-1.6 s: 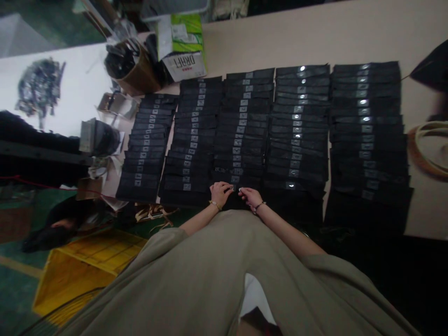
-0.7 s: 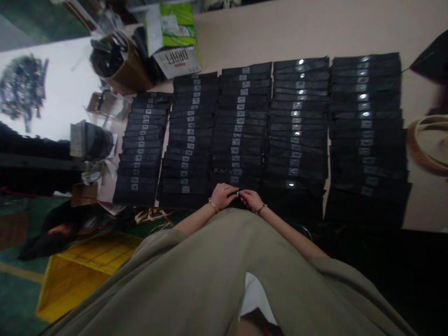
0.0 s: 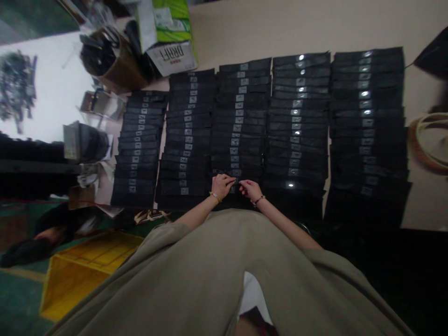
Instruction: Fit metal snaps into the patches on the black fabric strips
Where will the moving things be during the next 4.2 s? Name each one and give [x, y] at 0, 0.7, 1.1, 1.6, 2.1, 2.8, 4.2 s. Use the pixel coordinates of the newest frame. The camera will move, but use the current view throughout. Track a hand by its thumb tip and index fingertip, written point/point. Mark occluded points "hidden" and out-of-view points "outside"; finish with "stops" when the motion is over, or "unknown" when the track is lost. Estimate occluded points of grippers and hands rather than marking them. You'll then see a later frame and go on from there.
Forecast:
left hand: [233, 182]/[235, 179] [240, 186]/[242, 183] [239, 185]/[240, 182] [238, 174]/[236, 172] [235, 174]/[238, 170] [238, 177]/[241, 173] [234, 167]/[235, 164]

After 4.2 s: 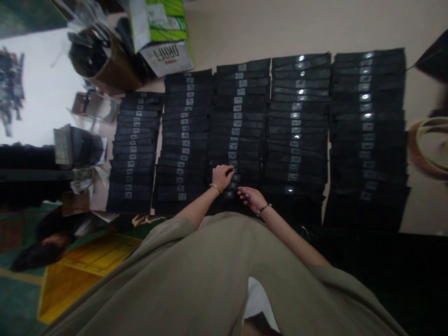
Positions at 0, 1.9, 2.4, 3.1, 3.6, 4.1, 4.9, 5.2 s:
handful of metal snaps: [244, 196] [249, 176] [248, 178] [239, 174] [241, 160] [245, 159] stops
right hand: [242, 189]/[239, 189] [247, 171]/[246, 170] [244, 172]/[244, 171] [235, 169]/[236, 172] [235, 154]/[236, 157] [242, 153]/[241, 151] [239, 153]/[240, 157] [242, 153]/[240, 153]

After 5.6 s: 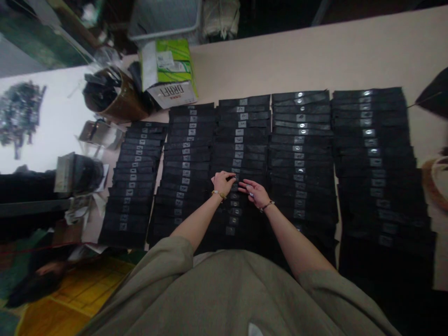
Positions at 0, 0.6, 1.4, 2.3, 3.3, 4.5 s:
right hand: [245, 186]/[243, 181] [241, 184]/[243, 188] [242, 183]/[245, 187] [238, 176]/[239, 174] stops

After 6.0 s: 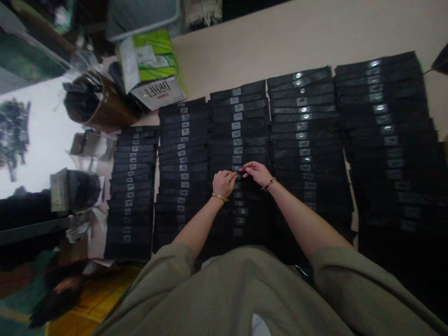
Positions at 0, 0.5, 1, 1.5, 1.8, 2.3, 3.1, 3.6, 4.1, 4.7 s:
handful of metal snaps: [247, 172] [246, 172] [247, 172] [247, 173] [247, 173] [249, 172] [254, 170] [255, 171] [258, 170] [247, 167]
left hand: [236, 176]/[236, 174] [237, 176]/[236, 173] [238, 177]/[236, 174] [237, 177]/[236, 173] [236, 176]/[235, 171] [245, 173]/[245, 170] [239, 160]/[239, 158] [235, 159]/[238, 152] [253, 169]/[257, 168] [242, 161]/[244, 162]
right hand: [246, 169]/[244, 168] [244, 170]/[242, 168] [244, 170]/[243, 168] [243, 171]/[243, 168] [242, 171]/[242, 169] [242, 169]/[243, 167] [249, 165]/[247, 163] [251, 163]/[248, 163] [255, 159]/[250, 157] [244, 157]/[243, 160]

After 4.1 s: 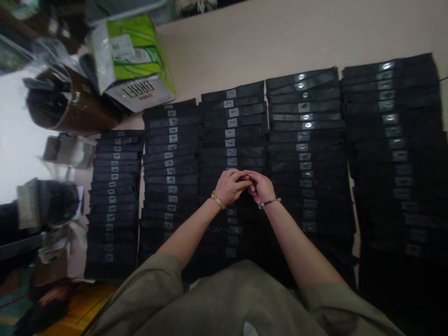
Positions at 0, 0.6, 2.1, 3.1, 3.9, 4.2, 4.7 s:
handful of metal snaps: [252, 187] [240, 183] [251, 166] hidden hidden hidden hidden
round metal snap: hidden hidden hidden [236, 168] [234, 151] stops
left hand: [247, 186]/[252, 184] [235, 176]/[237, 178] [234, 163]/[235, 159] [233, 168]/[236, 167] [232, 153]/[232, 151] stops
right hand: [249, 174]/[244, 171] [237, 172]/[236, 174] [244, 156]/[244, 152] unknown

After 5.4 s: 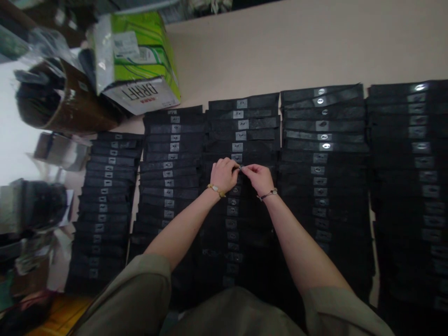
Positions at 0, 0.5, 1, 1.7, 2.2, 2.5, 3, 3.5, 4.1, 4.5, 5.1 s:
handful of metal snaps: hidden [263, 175] [256, 156] [259, 162] [251, 159] [251, 163] [254, 163] [257, 161] [256, 163] [253, 157] [246, 162]
round metal snap: hidden hidden hidden hidden [247, 157] [244, 163] [236, 148] [238, 146] [240, 146] [240, 146] hidden
left hand: [238, 170]/[238, 167] [237, 164]/[238, 159] [237, 161]/[240, 155] [237, 157]/[239, 157] [243, 156]/[249, 152] [244, 163]/[246, 161] [237, 151]/[239, 147] [238, 148]/[240, 144] [238, 148]/[238, 143] [237, 146]/[239, 145] [245, 155]/[245, 155]
right hand: [242, 168]/[242, 171] [257, 165]/[252, 161] [251, 147]/[249, 135] [250, 150]/[251, 145] [245, 157]/[244, 149] [243, 162]/[243, 146] [246, 153]/[246, 150] [252, 155]/[249, 150] [248, 152]/[248, 148] [249, 153]/[248, 148] [243, 154]/[243, 148]

